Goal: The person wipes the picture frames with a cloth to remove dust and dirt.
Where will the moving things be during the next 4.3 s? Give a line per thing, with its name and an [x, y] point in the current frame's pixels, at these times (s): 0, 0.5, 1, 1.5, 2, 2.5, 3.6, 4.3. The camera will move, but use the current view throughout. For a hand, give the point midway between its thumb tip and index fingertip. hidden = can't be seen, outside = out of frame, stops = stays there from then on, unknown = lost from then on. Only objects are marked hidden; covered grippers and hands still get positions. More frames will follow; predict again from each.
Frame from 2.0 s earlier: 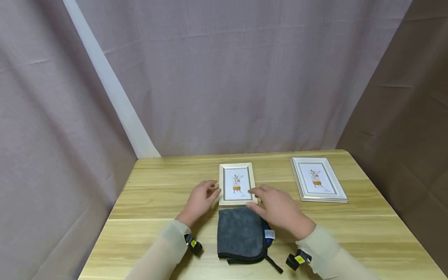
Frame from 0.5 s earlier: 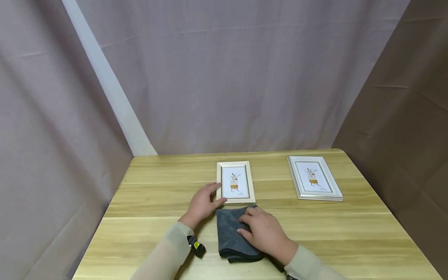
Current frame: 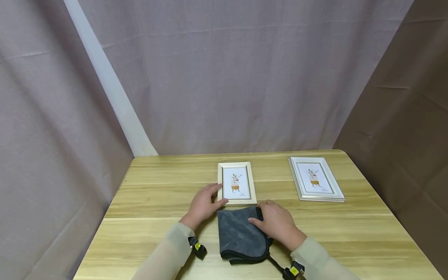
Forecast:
dark gray folded cloth: [242, 233] [248, 224] [269, 206] [269, 208] [268, 206] [265, 195] [260, 174] [260, 174]
right hand: [261, 212] [265, 202] [286, 183] [266, 192] [259, 199] [256, 187] [254, 168] [253, 168]

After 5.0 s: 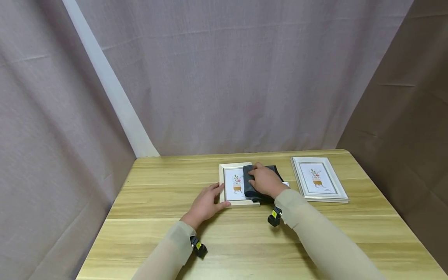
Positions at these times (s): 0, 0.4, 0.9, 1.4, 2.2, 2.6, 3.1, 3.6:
dark gray folded cloth: hidden [265, 189] [267, 201] [268, 206] [267, 204] [265, 195] [263, 184] [261, 175]

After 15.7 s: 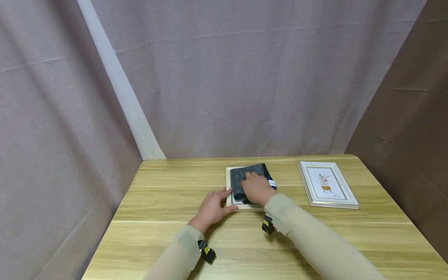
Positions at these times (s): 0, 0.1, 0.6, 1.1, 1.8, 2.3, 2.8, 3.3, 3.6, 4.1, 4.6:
dark gray folded cloth: [251, 183] [251, 182] [250, 178] [249, 178] [250, 179] [250, 183] [250, 187] [250, 194] [250, 195] [248, 191] [249, 186]
right hand: [252, 186] [251, 185] [249, 178] [248, 177] [249, 181] [248, 186] [248, 191] [248, 197] [249, 199] [246, 195] [245, 187]

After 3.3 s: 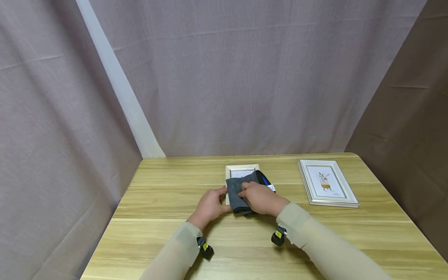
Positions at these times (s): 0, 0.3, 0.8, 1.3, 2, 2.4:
dark gray folded cloth: [249, 193] [249, 193] [248, 190] [248, 184] [246, 177] [245, 176]
right hand: [247, 196] [248, 197] [245, 194] [245, 185] [243, 177] [243, 176]

